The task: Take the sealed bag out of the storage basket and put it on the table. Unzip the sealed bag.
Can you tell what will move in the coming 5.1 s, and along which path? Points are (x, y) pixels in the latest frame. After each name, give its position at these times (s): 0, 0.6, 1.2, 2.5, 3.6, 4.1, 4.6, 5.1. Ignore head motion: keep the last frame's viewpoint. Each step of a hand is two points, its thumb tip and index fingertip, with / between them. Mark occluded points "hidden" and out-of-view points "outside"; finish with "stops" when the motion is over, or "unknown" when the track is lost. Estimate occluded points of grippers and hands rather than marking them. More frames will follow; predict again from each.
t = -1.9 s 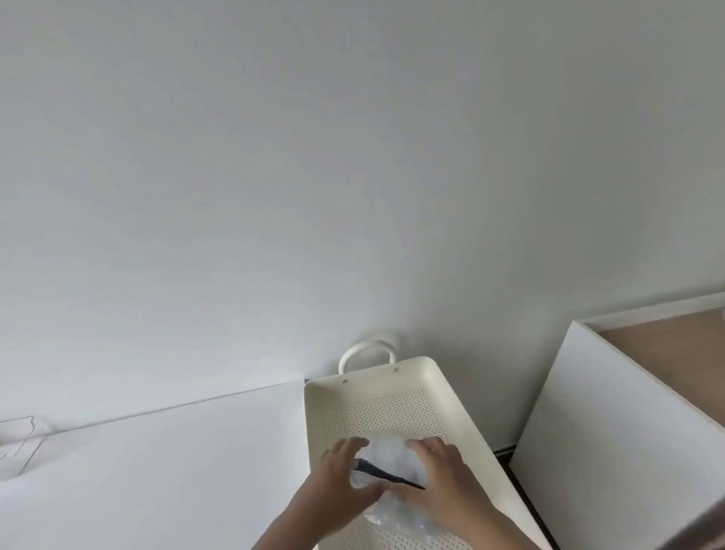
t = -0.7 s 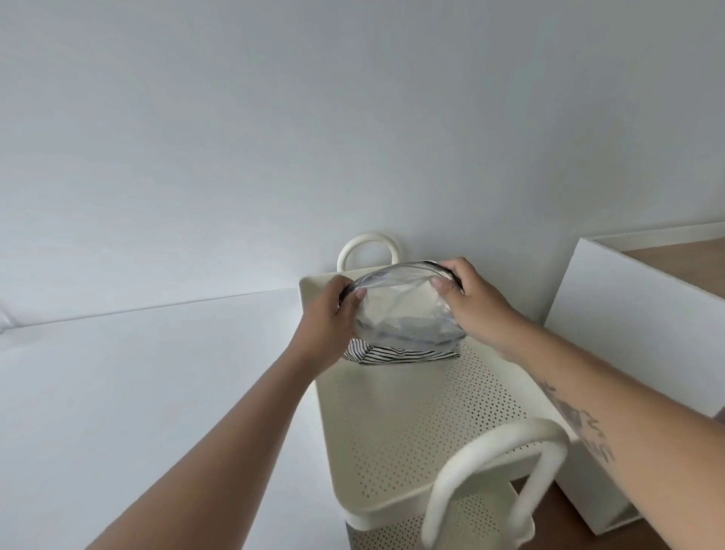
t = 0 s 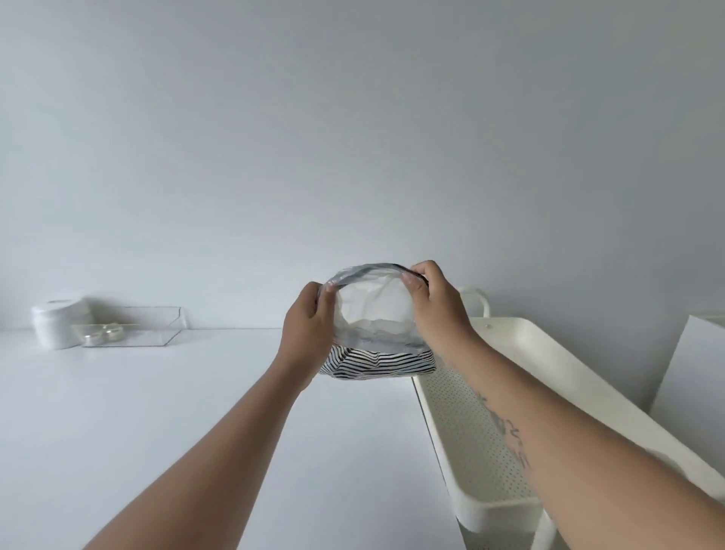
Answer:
clear striped zip bag with black seal: (376, 323) (297, 376) (286, 377) (279, 375) (283, 362) (280, 363) (288, 356) (267, 361)
left hand: (329, 285)/(329, 311) (262, 360)/(268, 370) (250, 355)/(271, 358) (234, 368)/(242, 373) (239, 370)/(225, 353) (219, 372)/(229, 360) (260, 366)/(250, 347) (233, 361)/(222, 370)
right hand: (404, 272)/(407, 280) (322, 350)/(329, 345) (312, 349)/(306, 357) (315, 363)/(313, 363) (334, 361)/(331, 356) (336, 365)/(330, 342) (335, 351)/(338, 336) (323, 361)/(319, 369)

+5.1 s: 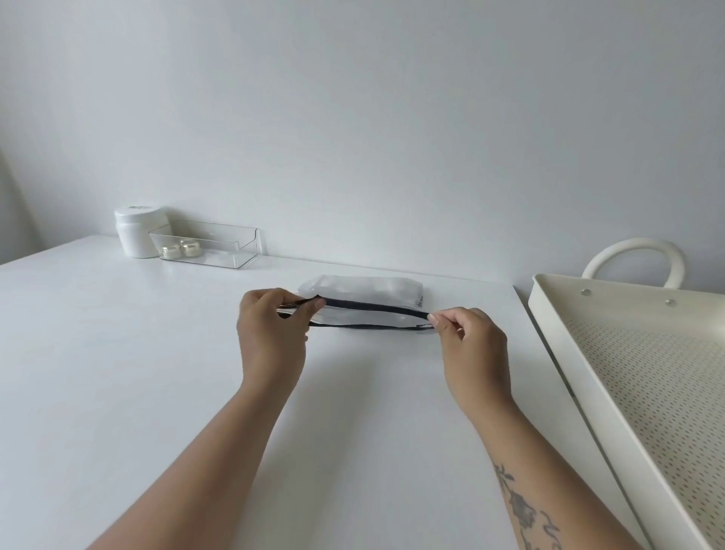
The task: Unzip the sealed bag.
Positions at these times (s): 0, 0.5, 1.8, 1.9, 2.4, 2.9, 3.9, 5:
clear striped zip bag with black seal: (362, 303) (361, 294) (392, 311) (394, 315) (390, 313) (391, 310) (375, 311) (371, 319)
left hand: (319, 296)/(306, 306) (389, 350)/(378, 306) (399, 341)/(390, 305) (417, 341)/(410, 313) (364, 291)/(364, 295) (362, 306)/(368, 311) (377, 333)/(376, 340) (370, 351)/(371, 354)
right hand: (438, 315)/(431, 324) (416, 319)/(411, 325) (431, 330)/(441, 339) (430, 333)/(437, 338) (440, 339)/(431, 337) (423, 318)/(418, 307) (385, 335)/(384, 334) (390, 350)/(391, 350)

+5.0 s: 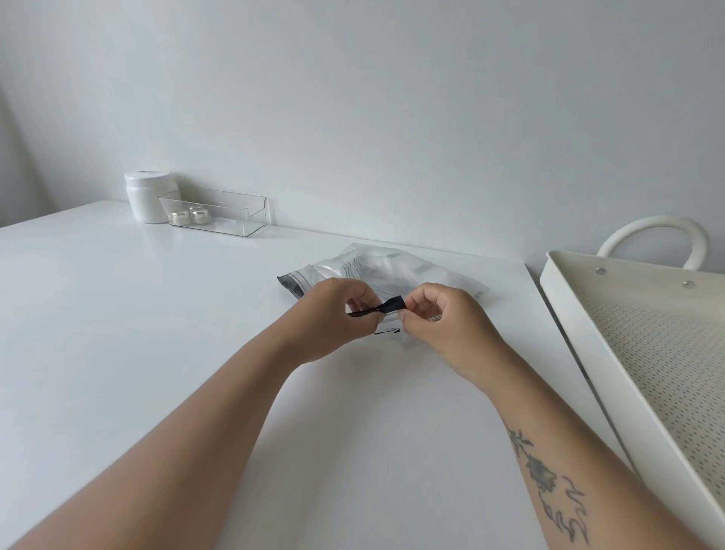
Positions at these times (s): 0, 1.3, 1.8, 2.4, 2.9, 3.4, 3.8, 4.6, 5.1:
left hand: (379, 315)/(380, 318) (385, 309)/(380, 312) (387, 312)/(382, 312) (388, 309)/(387, 311) (381, 308)/(379, 309) (381, 305)/(381, 308) (377, 300)/(377, 307) (373, 297)/(374, 303) (380, 310)/(381, 315)
right hand: (398, 314)/(400, 315) (400, 309)/(397, 309) (399, 307)/(407, 316) (404, 304)/(409, 312) (401, 308)/(400, 308) (407, 306)/(405, 309) (402, 309)/(402, 299) (396, 303)/(391, 296) (403, 307)/(396, 310)

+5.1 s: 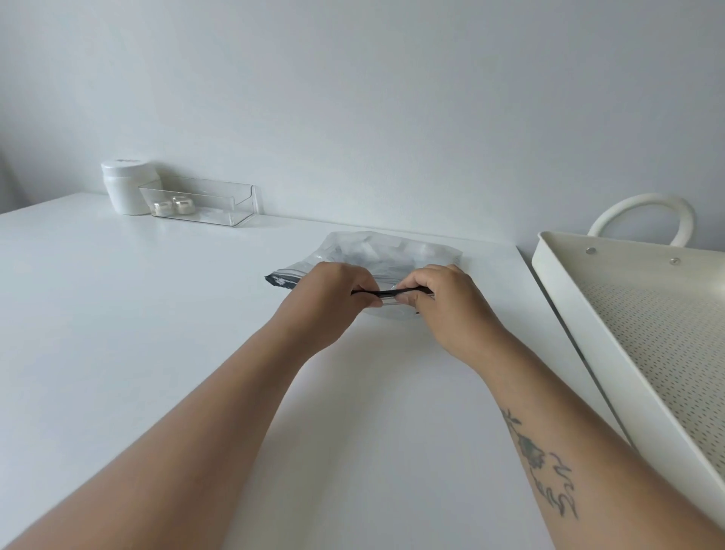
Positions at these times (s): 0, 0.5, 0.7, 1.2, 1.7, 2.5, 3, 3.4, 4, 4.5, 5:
left hand: (375, 295)/(375, 300) (375, 296)/(377, 301) (376, 295)/(375, 302) (373, 295)/(370, 294) (374, 287)/(375, 290) (377, 289)/(379, 295) (374, 287)/(375, 294) (377, 290)/(375, 285) (378, 292)/(379, 292) (351, 288)/(337, 301) (378, 306)/(373, 300)
right hand: (398, 291)/(390, 294) (399, 294)/(390, 294) (399, 293)/(393, 296) (411, 283)/(408, 288) (394, 283)/(394, 283) (392, 294)/(389, 294) (400, 293)/(399, 297) (403, 291)/(409, 299) (398, 295)/(398, 302) (405, 295)/(411, 308) (393, 307)/(397, 306)

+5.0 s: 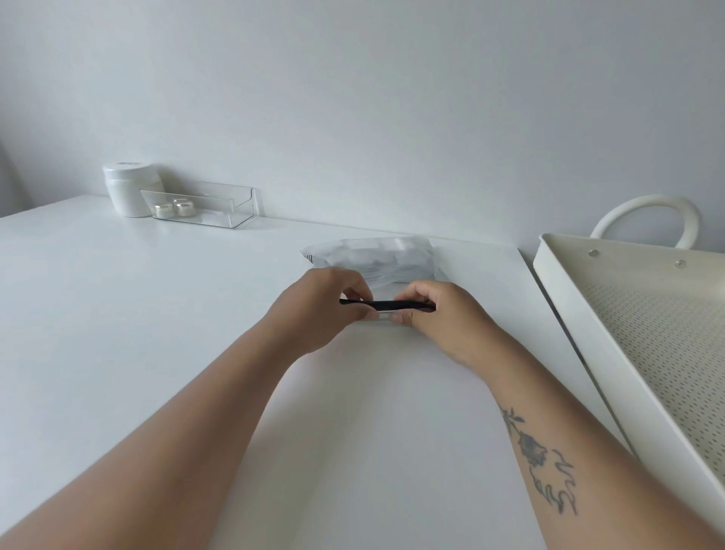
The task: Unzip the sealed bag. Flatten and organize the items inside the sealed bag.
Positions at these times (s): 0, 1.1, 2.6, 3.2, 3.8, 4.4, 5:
clear striped zip bag with black seal: (381, 272) (388, 271) (391, 272) (389, 267) (373, 278) (377, 332) (377, 328)
left hand: (375, 309)/(370, 303) (368, 302)/(367, 302) (368, 313)/(359, 311) (360, 302)/(346, 306) (346, 291)/(350, 279) (364, 303)/(359, 275) (354, 288)/(348, 272)
right hand: (390, 310)/(394, 309) (393, 301)/(392, 306) (389, 308)/(388, 313) (393, 304)/(391, 303) (365, 331)/(363, 331) (400, 248)/(399, 239) (408, 283)/(421, 256)

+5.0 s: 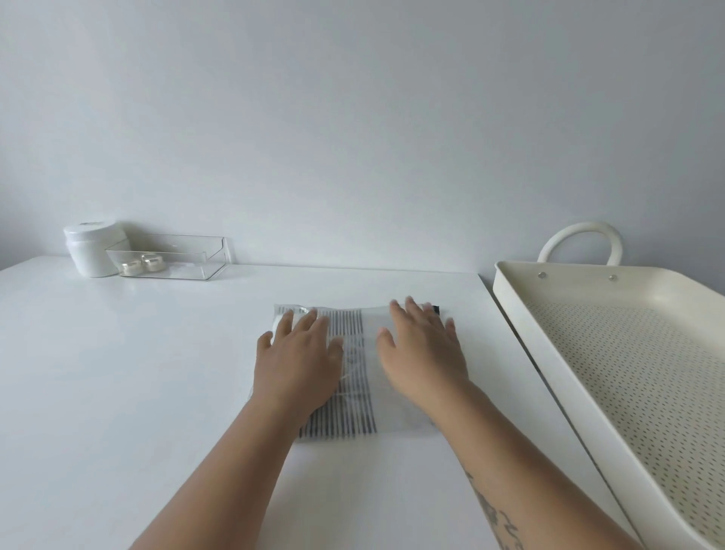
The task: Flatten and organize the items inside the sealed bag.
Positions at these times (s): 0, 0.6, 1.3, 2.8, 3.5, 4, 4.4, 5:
clear striped zip bag with black seal: (360, 370) (367, 372) (370, 370) (368, 370) (375, 368) (378, 370) (377, 369) (382, 376)
left hand: (335, 335)/(327, 318) (334, 340)/(333, 312) (338, 342)/(340, 320) (330, 341)/(324, 320) (322, 351)/(321, 320) (339, 344)/(328, 317) (339, 345)/(329, 318) (348, 355)/(338, 331)
right hand: (384, 325)/(393, 297) (346, 338)/(356, 307) (353, 337)/(357, 313) (357, 325)/(360, 301) (344, 327)/(334, 305) (357, 321)/(366, 297) (372, 316)/(389, 297) (365, 266)/(366, 261)

